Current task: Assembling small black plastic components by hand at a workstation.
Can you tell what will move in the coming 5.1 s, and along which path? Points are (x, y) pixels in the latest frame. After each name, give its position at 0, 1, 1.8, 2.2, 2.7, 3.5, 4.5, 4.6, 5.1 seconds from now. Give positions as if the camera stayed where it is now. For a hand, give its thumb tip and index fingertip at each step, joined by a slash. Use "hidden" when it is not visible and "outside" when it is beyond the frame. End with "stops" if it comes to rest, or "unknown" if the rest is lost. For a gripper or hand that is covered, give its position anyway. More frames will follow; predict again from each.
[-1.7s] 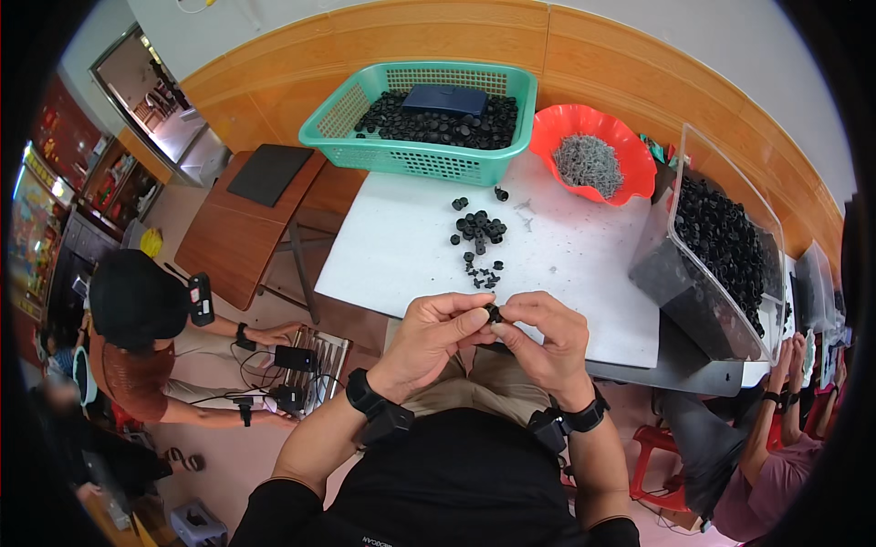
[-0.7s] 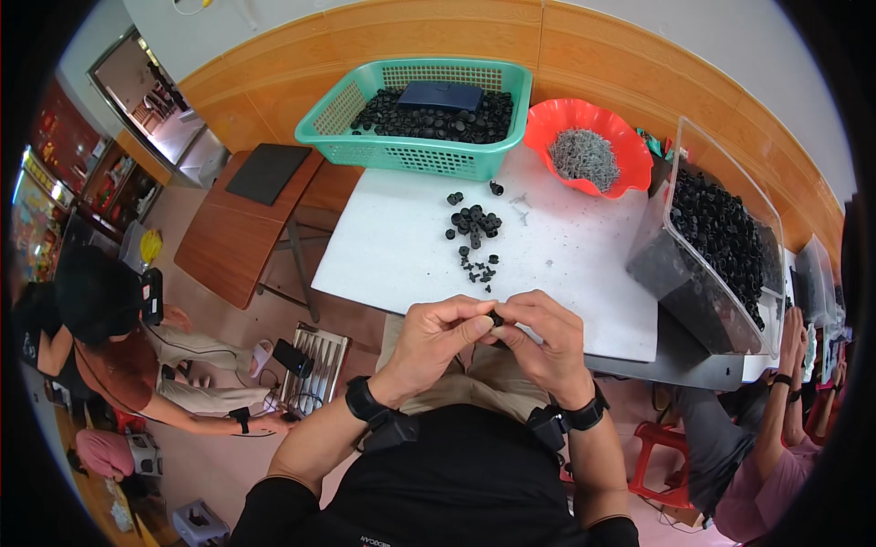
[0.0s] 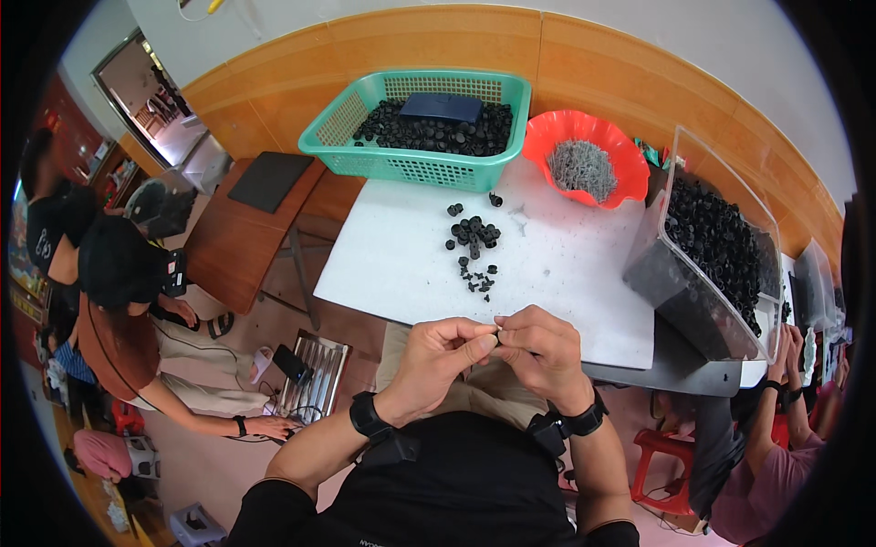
black plastic cap: (497, 332) (492, 354) hidden hidden hidden hidden hidden hidden hidden
black plastic cap: hidden hidden hidden hidden (498, 244) (488, 276) (474, 289) (473, 289) (466, 288)
left hand: (488, 338)/(497, 331) (483, 350)/(470, 341) (411, 156)/(401, 138) (453, 251)/(452, 236) (460, 255)/(462, 241) (473, 271)/(476, 260) (469, 297)/(469, 289) stops
right hand: (496, 342)/(503, 336) (486, 367)/(478, 342) (511, 322)/(512, 293) (529, 277)/(528, 256) (509, 252)/(508, 237) (490, 289)/(492, 271) (529, 225)/(524, 215) (532, 224)/(523, 217) (535, 231)/(529, 220)

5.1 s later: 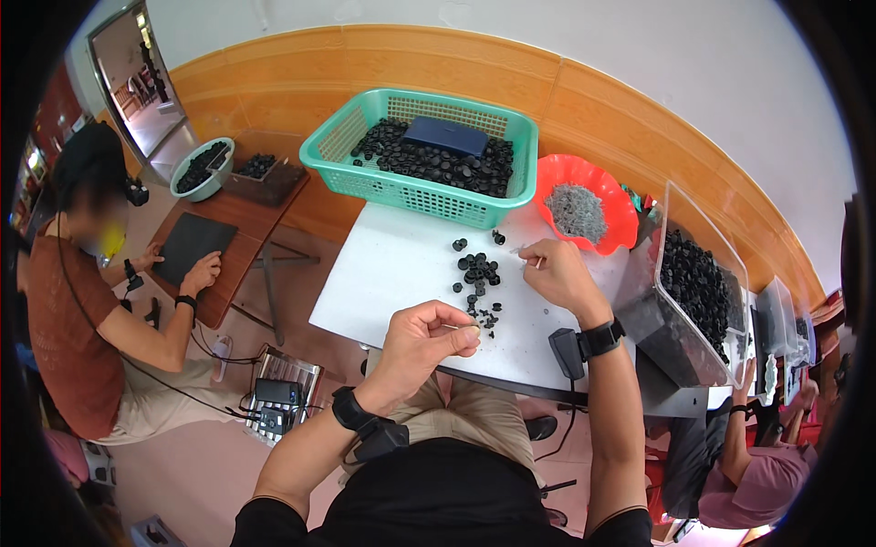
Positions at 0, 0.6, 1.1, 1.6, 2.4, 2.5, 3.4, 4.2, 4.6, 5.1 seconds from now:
black plastic cap: (476, 325) (480, 320) (489, 329) (501, 342) (506, 351) (507, 351) stops
small grey plastic pin: (519, 253) (527, 272) (501, 342) (510, 348) (517, 353) (517, 353) (522, 353) hidden hidden hidden
left hand: (473, 334)/(471, 325) (471, 325)/(477, 315) (476, 329)/(487, 319) (489, 346)/(496, 334) (502, 362)/(503, 345) (503, 362)/(503, 345) (501, 351)/(508, 346) (501, 346)/(511, 337) (501, 344)/(510, 336) (499, 348)/(503, 342)
right hand: (533, 270)/(526, 258) (532, 290)/(529, 283) (508, 336)/(499, 331) (512, 346)/(506, 346) (518, 353)/(523, 339) (518, 353)/(522, 339) (512, 366)/(515, 341) (512, 362)/(518, 343) (516, 356)/(520, 343) (509, 362)/(519, 345)

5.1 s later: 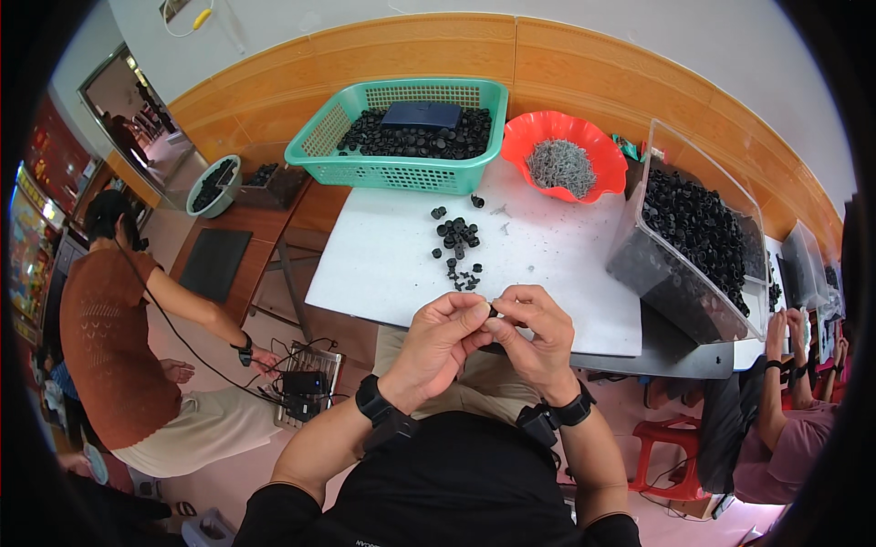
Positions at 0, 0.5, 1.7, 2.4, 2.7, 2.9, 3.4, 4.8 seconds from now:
small grey plastic pin: hidden hidden (522, 300) (526, 298) (525, 296) (526, 296) (529, 290) (486, 307)
black plastic cap: hidden hidden hidden hidden hidden (456, 245) (449, 257) (465, 302)
left hand: (476, 307)/(481, 301) (474, 308)/(480, 303) (462, 249)/(480, 248) (460, 250)/(463, 240) (452, 250)/(457, 241) (448, 249)/(453, 237) (438, 257)/(443, 250) (449, 305)/(459, 289)
right hand: (489, 321)/(494, 302) (490, 322)/(495, 306) (524, 309)/(531, 297) (532, 307)/(534, 296) (530, 307)/(534, 294) (529, 307)/(534, 293) (528, 302)/(532, 289) (490, 317)/(490, 298)

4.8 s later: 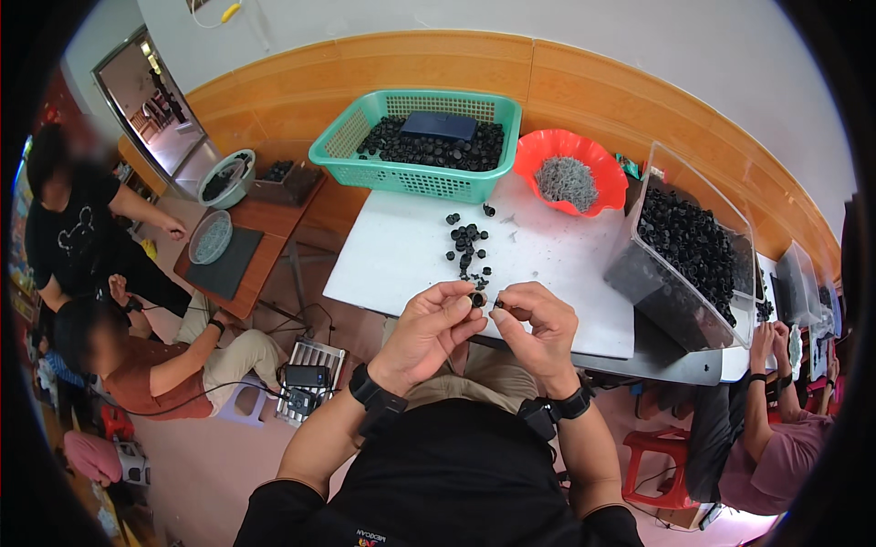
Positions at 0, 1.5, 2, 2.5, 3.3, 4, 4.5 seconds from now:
black plastic cap: (476, 299) (490, 308) (506, 305) (512, 305) (514, 301) (517, 311) (520, 314)
left hand: (462, 302)/(471, 288) (473, 311)/(483, 297) (489, 307)/(500, 296) (498, 306)/(507, 293) (503, 298)/(511, 293) (507, 312)/(515, 306) (510, 314)/(518, 309)
right hand: (498, 314)/(499, 297) (496, 319)/(495, 301) (509, 318)/(514, 302) (515, 315)/(522, 301) (517, 312)/(525, 298) (520, 318)/(527, 307) (519, 323)/(527, 310)

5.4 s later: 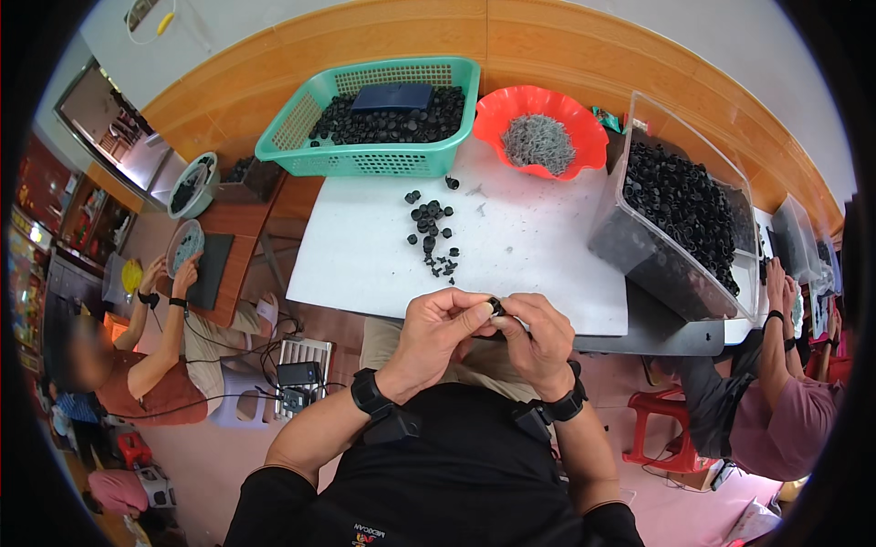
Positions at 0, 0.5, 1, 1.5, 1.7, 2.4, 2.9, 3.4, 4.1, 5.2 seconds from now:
black plastic cap: (495, 306) (487, 308) (482, 315) (480, 318) (482, 321) (487, 327) (475, 329) (473, 340) (463, 302) hidden
left hand: (482, 307)/(491, 303) (474, 308)/(483, 305) (470, 313)/(478, 310) (470, 315)/(478, 315) (470, 316)/(478, 318) (475, 328)/(479, 330) (466, 328)/(468, 328) (465, 337)/(464, 325) (454, 302)/(452, 291) (415, 250)/(417, 239)
right hand: (496, 314)/(504, 300) (489, 315)/(495, 302) (487, 322)/(489, 311) (484, 324)/(487, 313) (483, 326)/(487, 318) (484, 336)/(484, 315) (476, 341)/(473, 318) (469, 352)/(466, 330) (467, 328)/(461, 305) (491, 299)/(489, 286)

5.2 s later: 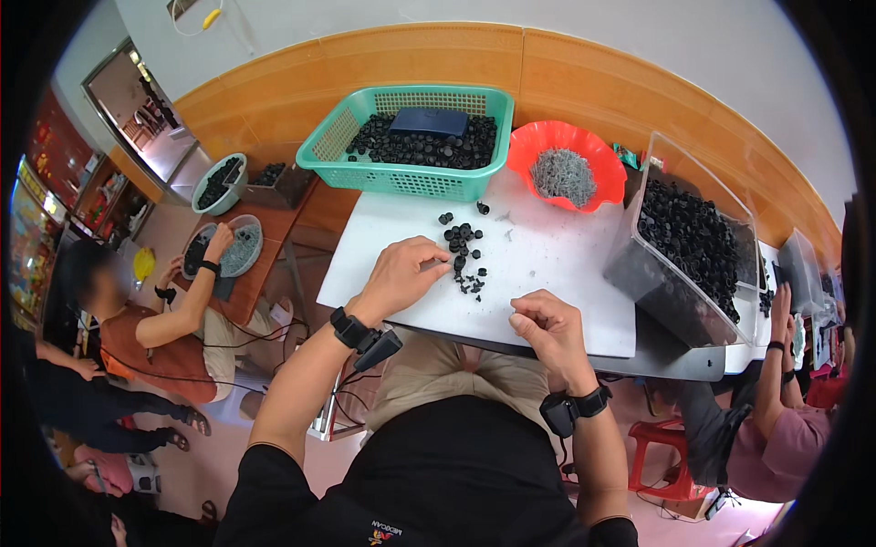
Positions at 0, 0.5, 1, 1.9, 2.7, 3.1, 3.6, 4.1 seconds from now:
black plastic cap: (482, 272) (482, 272) (489, 273) (466, 298) (467, 299) (468, 293) (472, 299) (477, 307)
small grey plastic pin: hidden hidden hidden (499, 235) (513, 239) (495, 279) (473, 306) (483, 311)
left hand: (443, 268)/(446, 259) (440, 268)/(445, 259) (455, 294)/(457, 280) (463, 307)/(462, 295) (464, 309)/(463, 297) (460, 300)/(468, 287) (460, 304)/(470, 290) (470, 314)/(476, 301)
right hand: (512, 318)/(511, 307) (492, 284)/(488, 268) (493, 280)/(492, 270) (474, 295)/(464, 294) (523, 247)/(524, 239) (501, 275)/(509, 271) (483, 303)/(495, 298) (490, 307)/(502, 301)

